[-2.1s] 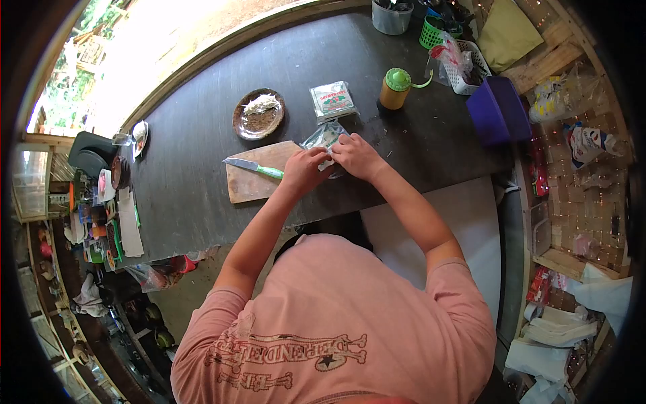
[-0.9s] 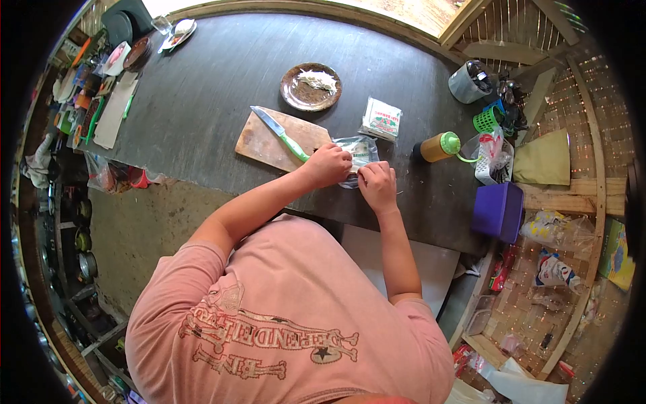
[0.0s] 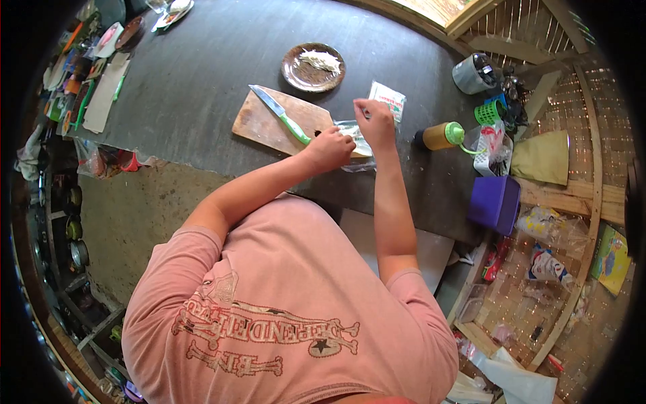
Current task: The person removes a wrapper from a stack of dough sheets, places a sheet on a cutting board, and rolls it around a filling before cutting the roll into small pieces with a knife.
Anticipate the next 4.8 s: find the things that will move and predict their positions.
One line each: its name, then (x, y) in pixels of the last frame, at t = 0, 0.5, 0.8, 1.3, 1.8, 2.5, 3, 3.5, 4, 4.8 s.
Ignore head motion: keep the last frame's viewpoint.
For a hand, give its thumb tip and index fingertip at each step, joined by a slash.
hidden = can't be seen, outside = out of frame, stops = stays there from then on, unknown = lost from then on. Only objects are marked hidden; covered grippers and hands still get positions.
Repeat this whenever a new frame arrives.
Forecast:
pale dough sheet: (357, 150) (357, 152) (356, 153) (362, 149) (320, 143) (255, 127) stops
green-handled knife: (282, 115) (282, 115) (282, 115) (282, 115) (282, 115) (280, 112) (307, 124) stops
left hand: (346, 152)/(345, 148) (348, 147)/(346, 143) (346, 147)/(344, 144) (349, 145)/(348, 139) (307, 134)/(307, 132) (238, 118)/(238, 102) (246, 124)/(247, 111) (251, 114)/(252, 112) stops
right hand: (357, 106)/(356, 101) (365, 154)/(366, 148) (367, 150)/(367, 145) (373, 140)/(377, 137) (339, 135)/(342, 132) (289, 133)/(296, 117) (275, 129)/(277, 112) (273, 124)/(273, 114) (272, 118)/(270, 114) (270, 115)/(270, 113)

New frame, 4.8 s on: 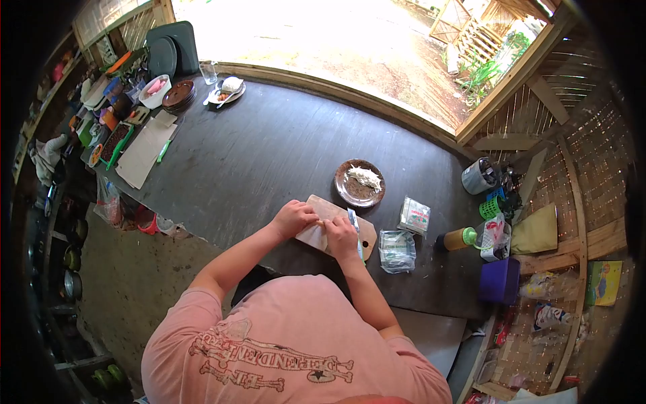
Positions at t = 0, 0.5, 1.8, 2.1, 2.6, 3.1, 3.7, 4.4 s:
right hand: (326, 225)/(326, 222) (329, 226)/(326, 220) (322, 235)/(325, 221) (320, 237)/(324, 221) (316, 239)/(322, 218) (317, 240)/(327, 222) (325, 227)/(327, 221) (326, 223)/(327, 223)

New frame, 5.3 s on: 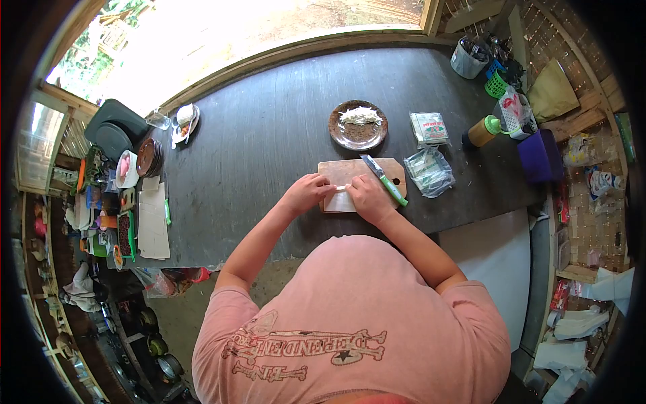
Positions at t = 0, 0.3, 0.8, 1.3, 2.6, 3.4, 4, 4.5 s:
left hand: (324, 193)/(334, 186) (324, 192)/(332, 186) (324, 193)/(332, 185) (339, 188)/(336, 184) (338, 194)/(338, 190) (331, 195)/(343, 188) (329, 192)/(336, 190) (321, 202)/(332, 190)

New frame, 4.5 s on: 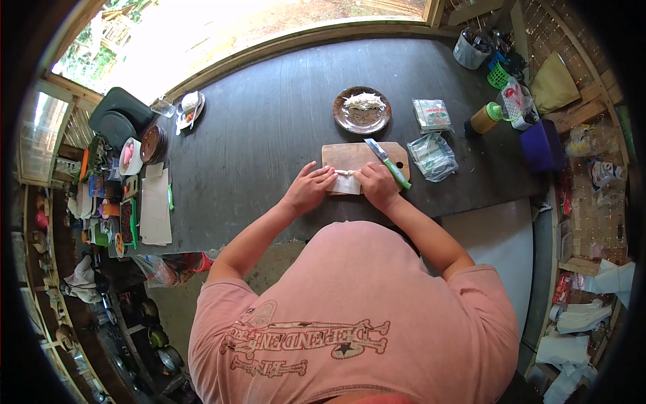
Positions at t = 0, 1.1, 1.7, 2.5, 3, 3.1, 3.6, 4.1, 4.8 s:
left hand: (324, 184)/(336, 172) (341, 171)/(339, 170) (345, 170)/(339, 166) (336, 168)/(330, 163) (339, 172)/(340, 167) stops
right hand: (361, 177)/(358, 175) (355, 173)/(355, 173) (353, 165)/(356, 166) (361, 164)/(361, 164) (352, 167)/(354, 167) (352, 168)/(354, 168) (355, 179)/(353, 175) (354, 174)/(354, 174) (351, 171)/(354, 171)

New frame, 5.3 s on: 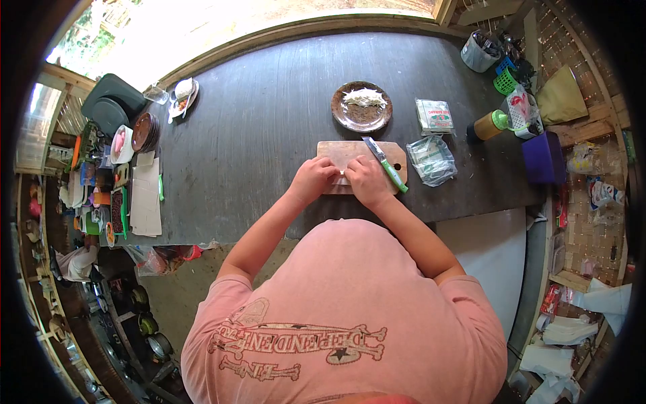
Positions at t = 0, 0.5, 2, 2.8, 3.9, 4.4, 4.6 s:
right hand: (349, 175)/(349, 175) (348, 169)/(349, 170) (353, 176)/(350, 174) (349, 183)/(348, 183) (355, 180)/(350, 174) (358, 184)/(354, 184) (371, 179)/(371, 168)

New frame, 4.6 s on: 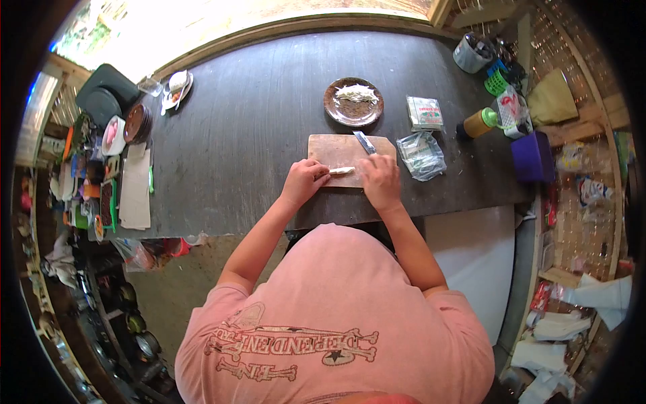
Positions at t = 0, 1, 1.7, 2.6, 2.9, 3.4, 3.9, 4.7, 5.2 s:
pale dough sheet: (338, 171) (336, 170) (333, 169) (353, 164) (351, 163) (351, 161) (350, 161) (348, 160) (344, 154)
green-handled knife: (373, 156) (359, 184) (360, 181) (388, 187) (385, 171) (372, 182) (371, 183) (373, 183) (359, 171)
left hand: (328, 175)/(326, 170) (326, 177)/(324, 173) (326, 177)/(325, 173) (348, 166)/(347, 161) (345, 162)/(350, 156) (348, 174)/(352, 166) (339, 177)/(350, 163) stops
right hand: (361, 172)/(361, 161) (366, 207)/(366, 188) (364, 203)/(363, 183) (396, 202)/(397, 188) (397, 192)/(399, 179) (381, 201)/(382, 182) (382, 201)/(381, 185) (382, 203)/(381, 185) (371, 190)/(368, 170)

